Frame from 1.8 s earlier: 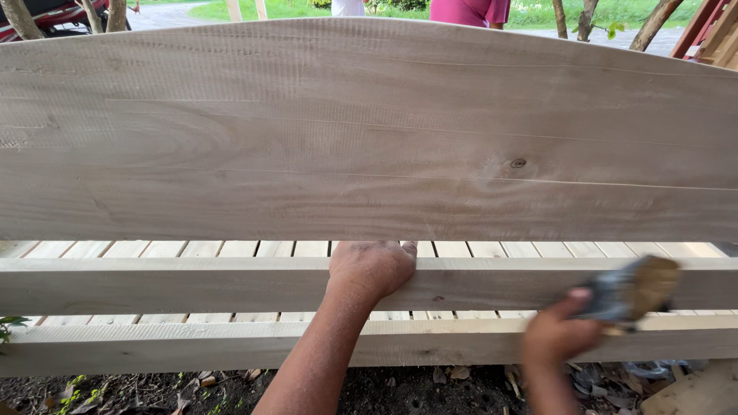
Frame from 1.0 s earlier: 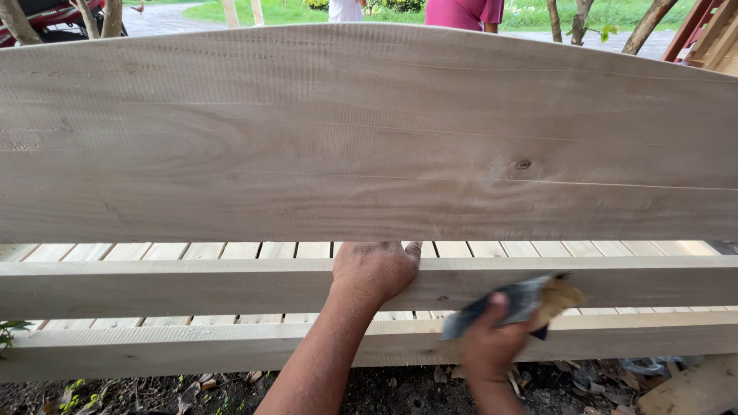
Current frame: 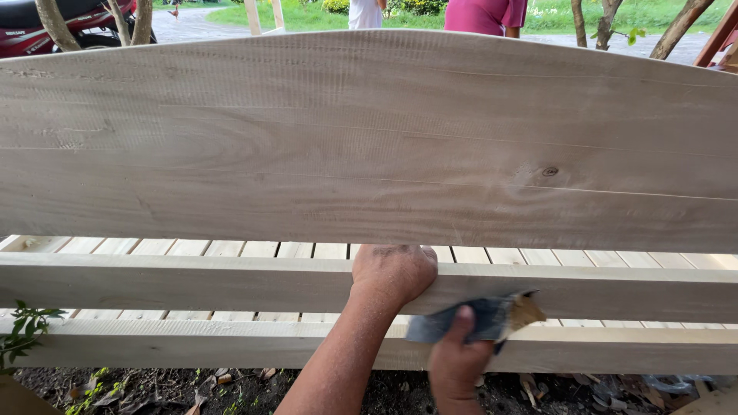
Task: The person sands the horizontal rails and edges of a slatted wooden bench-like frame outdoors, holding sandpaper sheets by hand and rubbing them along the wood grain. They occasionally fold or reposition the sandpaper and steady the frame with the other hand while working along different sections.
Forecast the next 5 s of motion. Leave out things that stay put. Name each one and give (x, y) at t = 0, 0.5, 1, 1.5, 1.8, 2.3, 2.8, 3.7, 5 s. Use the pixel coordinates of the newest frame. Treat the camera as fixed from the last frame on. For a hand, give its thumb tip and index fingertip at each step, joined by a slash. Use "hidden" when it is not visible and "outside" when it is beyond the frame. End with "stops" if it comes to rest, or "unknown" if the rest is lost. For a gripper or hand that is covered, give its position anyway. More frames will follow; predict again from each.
folded gray and tan sandpaper sheets: (490, 317) (487, 317) (484, 310) (479, 302) (591, 310) (656, 313) (656, 305) (645, 314) outside
left hand: (426, 247)/(415, 258) (424, 249)/(416, 261) (424, 249)/(417, 263) (423, 254)/(418, 266) (421, 253)/(417, 265) (418, 253)/(415, 261) (416, 254)/(412, 269) (413, 250)/(403, 264) (558, 251)/(523, 258)
right hand: (476, 311)/(488, 303) (473, 311)/(485, 303) (465, 305)/(496, 293) (440, 309)/(448, 307) (530, 299)/(537, 306) (611, 299)/(647, 292) (614, 300)/(659, 297) (631, 311)/(683, 309) outside

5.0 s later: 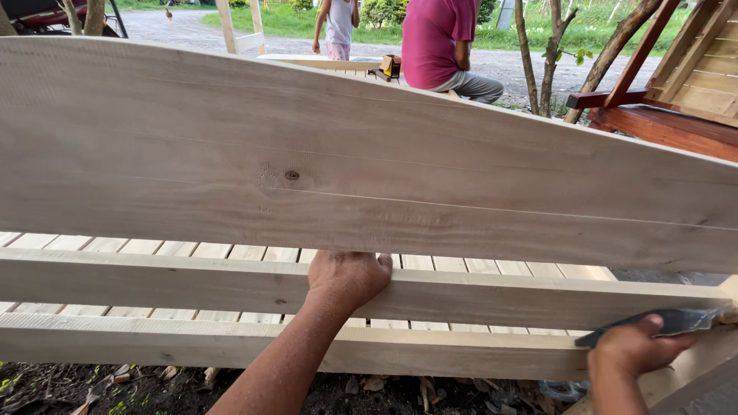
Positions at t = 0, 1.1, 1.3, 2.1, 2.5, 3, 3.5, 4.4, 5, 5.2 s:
folded gray and tan sandpaper sheets: (669, 323) (656, 328) (535, 316) (581, 325) (492, 320) (515, 326) (490, 326) (451, 332) (505, 334) (399, 332)
right hand: (648, 317)/(679, 316) (643, 325)/(661, 323) (516, 314)/(558, 322) (554, 318)/(602, 323) (470, 318)/(513, 319) (508, 322)/(551, 330) (480, 321)/(522, 333) (477, 320)/(465, 315) (516, 321)/(517, 314) (434, 322)/(432, 317)

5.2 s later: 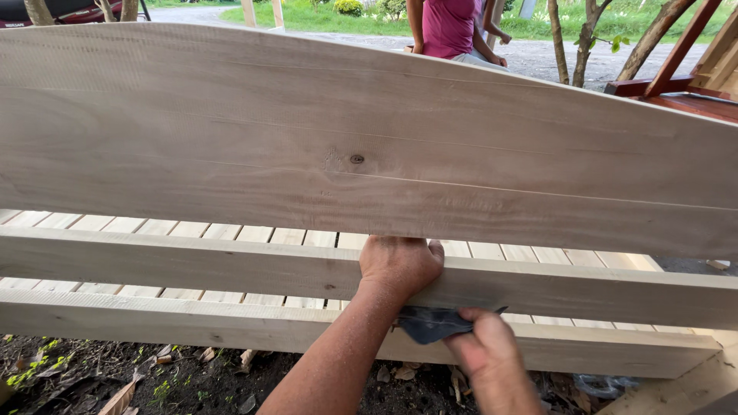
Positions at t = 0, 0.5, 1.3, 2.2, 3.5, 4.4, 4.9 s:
folded gray and tan sandpaper sheets: (438, 323) (445, 321) (677, 319) (641, 319) outside (569, 283) (707, 253)
left hand: (435, 242)/(417, 244) (432, 243)/(413, 248) (431, 243)/(413, 249) (430, 245)/(408, 250) stops
right hand: (475, 314)/(472, 309) (489, 315)/(482, 310) (672, 304)/(681, 307) (632, 316)/(632, 311) (694, 278)/(699, 298) (553, 290)/(558, 288) (668, 261)/(698, 258)

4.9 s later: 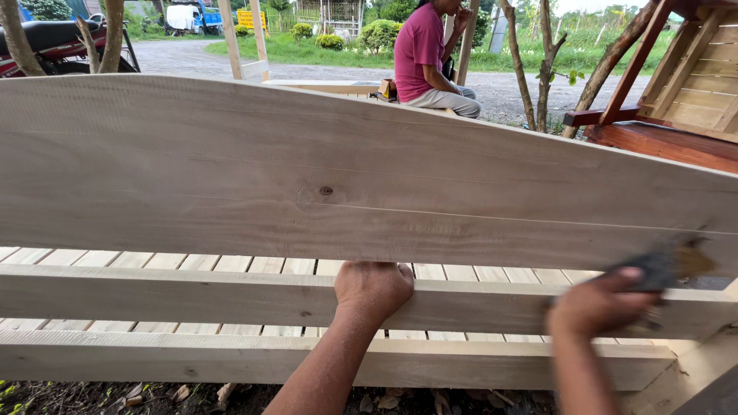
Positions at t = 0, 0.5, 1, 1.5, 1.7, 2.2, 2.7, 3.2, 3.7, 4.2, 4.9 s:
folded gray and tan sandpaper sheets: (657, 269) (683, 280) (599, 259) (482, 349) (498, 356) (467, 372) (473, 354) (515, 360) (531, 357) (586, 372) (631, 393)
left hand: (398, 267)/(387, 279) (398, 268)/(386, 279) (360, 275)/(352, 289) (297, 265)/(290, 286) (296, 265)/(290, 289) (304, 269)/(298, 289) (303, 269)/(296, 290) (297, 267)/(288, 283) (380, 317)/(383, 307) (471, 364)/(457, 348) (478, 367)/(458, 353)
right hand: (624, 276)/(650, 273) (734, 258)/(735, 260) (562, 266)/(586, 260) (454, 355)/(463, 349) (472, 356)/(490, 353) (417, 357)/(437, 347) (426, 351)/(426, 335) (476, 355)/(481, 336) (507, 364)/(506, 335) (542, 361)/(564, 349) (630, 379)/(607, 385)

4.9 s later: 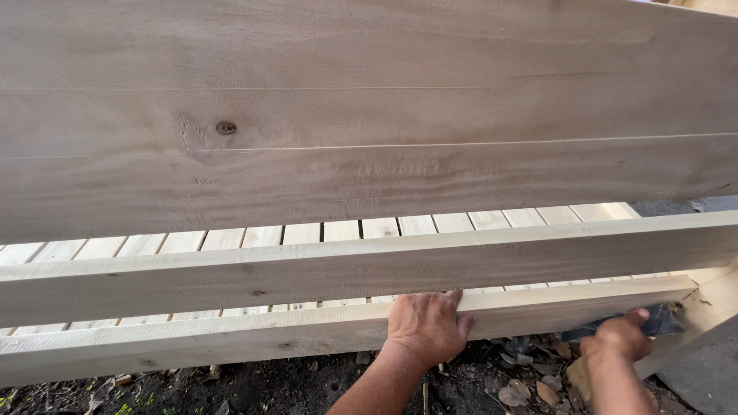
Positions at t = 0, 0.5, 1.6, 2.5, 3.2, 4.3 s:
folded gray and tan sandpaper sheets: (640, 322) (625, 321) (576, 333) (501, 335) (510, 333) (512, 341)
left hand: (475, 318)/(452, 303) (474, 317)/(452, 304) (472, 309)/(459, 293) (464, 313)/(453, 282) (398, 302)/(387, 285) (404, 315)/(396, 287)
right hand: (640, 309)/(613, 315) (611, 311)/(599, 324) (568, 320)/(561, 330) (523, 329)/(507, 329) (525, 315)/(510, 303) (517, 322)/(504, 302)

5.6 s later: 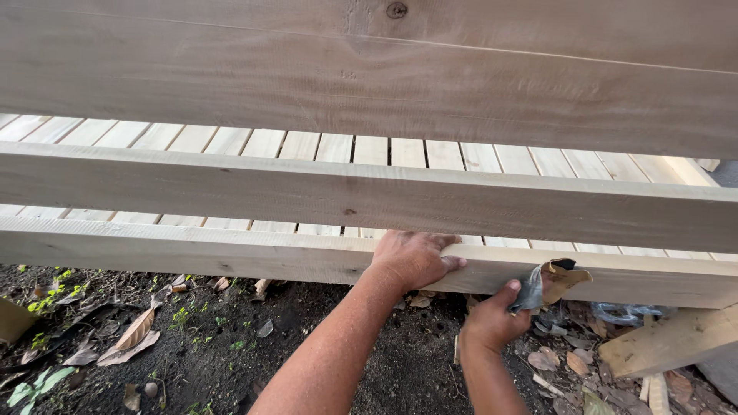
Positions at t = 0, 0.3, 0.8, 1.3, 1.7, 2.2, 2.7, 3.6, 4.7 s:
folded gray and tan sandpaper sheets: (548, 284) (562, 291) (467, 278) (485, 281) (427, 283) (405, 283) (427, 288) (376, 280) (420, 284)
left hand: (469, 263)/(454, 238) (468, 263)/(456, 239) (446, 248)/(441, 236) (415, 228)/(402, 224) (389, 226)/(378, 226) (340, 223)/(332, 216) (283, 210)/(281, 205) (253, 211)/(254, 206) (253, 211)/(255, 201)
right hand: (519, 278)/(550, 275) (567, 287)/(595, 283) (438, 277)/(443, 274) (457, 290)/(457, 282) (407, 293)/(398, 285) (392, 301)/(385, 298) (404, 298)/(394, 291) (356, 294)/(351, 291) (396, 294)/(387, 285)

